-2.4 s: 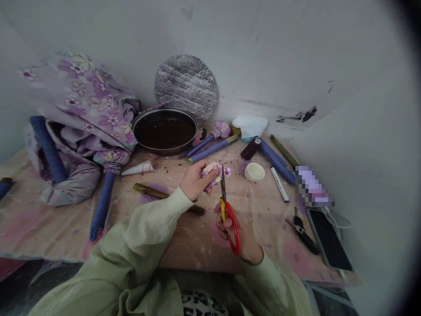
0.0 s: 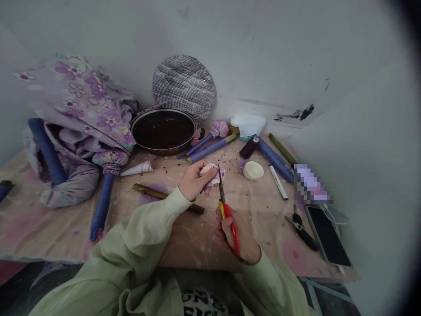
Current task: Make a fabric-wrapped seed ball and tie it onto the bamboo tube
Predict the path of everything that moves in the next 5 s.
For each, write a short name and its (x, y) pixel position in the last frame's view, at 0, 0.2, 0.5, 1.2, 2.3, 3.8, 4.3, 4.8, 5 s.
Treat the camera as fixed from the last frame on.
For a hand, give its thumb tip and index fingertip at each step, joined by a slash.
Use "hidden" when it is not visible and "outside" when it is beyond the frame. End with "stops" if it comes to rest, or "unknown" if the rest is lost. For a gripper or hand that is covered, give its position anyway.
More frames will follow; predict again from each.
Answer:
red and yellow scissors: (225, 208) (225, 208) (225, 208) (226, 209) (228, 209) hidden (244, 174) (245, 163) (236, 173)
small floral fabric piece: (212, 174) (213, 175) (212, 176) (213, 177) (213, 177) (214, 178) (210, 174) (206, 172) (203, 171)
left hand: (222, 169)/(212, 174) (223, 171)/(213, 176) (223, 171)/(213, 176) (224, 173)/(214, 178) (224, 174)/(214, 179) (225, 176)/(216, 180) (221, 170)/(212, 174) (217, 167)/(206, 172) (210, 161)/(206, 165)

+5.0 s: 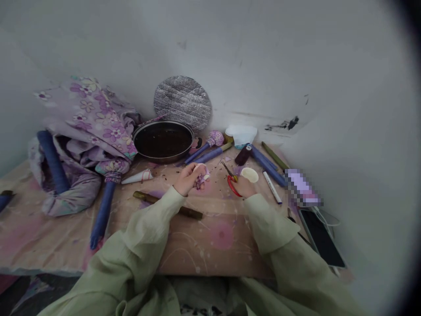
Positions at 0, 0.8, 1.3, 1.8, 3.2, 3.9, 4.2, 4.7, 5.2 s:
red and yellow scissors: (232, 179) (232, 189) stops
small floral fabric piece: (201, 176) (208, 189) (219, 190) (251, 178) (225, 167) (230, 163) (228, 165) (229, 166) (226, 168)
short bare bamboo tube: (166, 205) (166, 205) (171, 205) (205, 193) (216, 193) (217, 191) stops
left hand: (207, 166)/(204, 171) (214, 183)/(209, 182) (201, 211)/(202, 201) (206, 206)/(212, 188) (211, 183)/(229, 173) (222, 158)/(217, 166) (219, 159)/(215, 165) (221, 160)/(215, 166) (219, 161)/(229, 159)
right hand: (228, 179)/(234, 185) (215, 186)/(216, 187) (222, 188)/(222, 189) (253, 177)/(249, 176) (230, 163)/(232, 169) (235, 158)/(234, 162) (234, 159)/(234, 165) (239, 162)/(242, 153) (232, 169)/(229, 164)

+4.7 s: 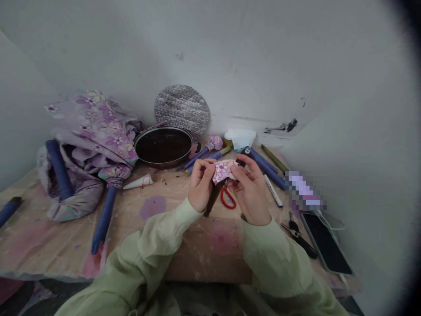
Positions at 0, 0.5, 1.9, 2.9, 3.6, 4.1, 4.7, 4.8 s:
small floral fabric piece: (224, 170) (220, 172) (219, 176) (218, 180) (215, 181) (229, 180) (226, 179) (230, 179)
left hand: (215, 165)/(210, 171) (214, 166)/(223, 164) (212, 172)/(226, 167) (207, 178)/(220, 170) (222, 190)/(222, 171) (230, 191)/(230, 171) (220, 199)/(216, 179) (208, 192)/(209, 179)
right hand: (232, 167)/(236, 158) (226, 174)/(224, 169) (226, 181)/(219, 181) (223, 188)/(221, 183) (222, 201)/(217, 189) (216, 174)/(216, 166) (215, 178)/(211, 177) (217, 176)/(216, 179)

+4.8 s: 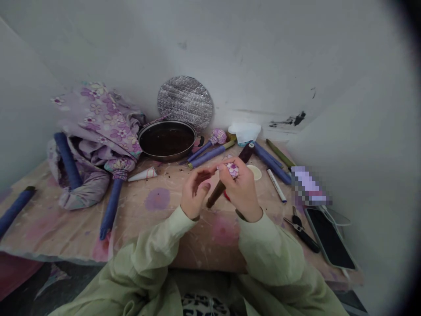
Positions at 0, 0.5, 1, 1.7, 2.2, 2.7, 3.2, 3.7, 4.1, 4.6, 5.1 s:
small floral fabric piece: (232, 169) (234, 173) (230, 171) (235, 174) (226, 166) (230, 168) (230, 163) (236, 163) (226, 162) (231, 164) (229, 167)
left hand: (210, 183)/(212, 171) (227, 168)/(238, 158) (244, 178)/(247, 159) (245, 180)/(250, 168) (234, 170)/(236, 168) (225, 163)/(233, 159) (229, 167)/(228, 161) (232, 170)/(238, 161) (225, 175)/(240, 158) unknown
right hand: (219, 167)/(218, 170) (221, 168)/(218, 168) (218, 169)/(222, 168) (223, 195)/(222, 175) (256, 167)/(246, 172) (238, 165)/(229, 158) (239, 163)/(237, 153) (240, 154)/(240, 144) (237, 154)/(235, 150) (242, 159)/(241, 156) (241, 164)/(237, 167)

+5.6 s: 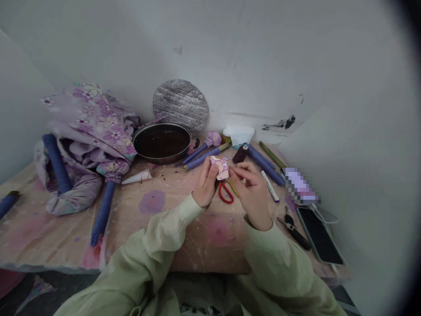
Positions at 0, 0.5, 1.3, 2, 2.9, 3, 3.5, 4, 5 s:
small floral fabric piece: (220, 167) (224, 169) (223, 166) (228, 168) (227, 173) (223, 169) (206, 160) (207, 161) (215, 166)
short bare bamboo tube: (216, 187) (214, 192) (211, 200) (215, 199) (212, 202) (214, 199) (211, 188) (212, 191) (216, 191)
left hand: (215, 164)/(224, 164) (217, 170)/(227, 167) (238, 166)/(240, 159) (244, 170)/(242, 159) (244, 175)/(243, 175) (239, 170)/(234, 172) (220, 160)/(211, 169) (219, 161)/(212, 168) (227, 167)/(222, 170)
right hand: (229, 173)/(224, 172) (214, 172)/(210, 171) (214, 173)/(213, 164) (250, 174)/(246, 155) (239, 184)/(230, 177) (264, 181)/(256, 180) (244, 176)/(238, 178) (207, 176)/(211, 175) (223, 172)/(219, 178)

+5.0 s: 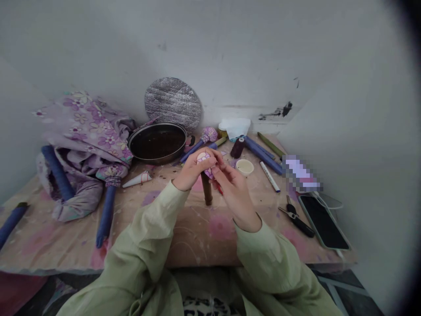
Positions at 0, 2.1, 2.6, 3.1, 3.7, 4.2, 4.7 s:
small floral fabric piece: (205, 161) (169, 167) (177, 171) (179, 170) (183, 169) stops
short bare bamboo tube: (207, 186) (186, 164) (191, 163) (194, 166) (197, 173) (199, 174) (201, 174)
left hand: (216, 161)/(213, 165) (171, 162)/(176, 164) (185, 169)/(187, 166) (187, 169)/(189, 165) (188, 168)/(191, 163) (189, 167)/(192, 166) (188, 167)/(192, 166)

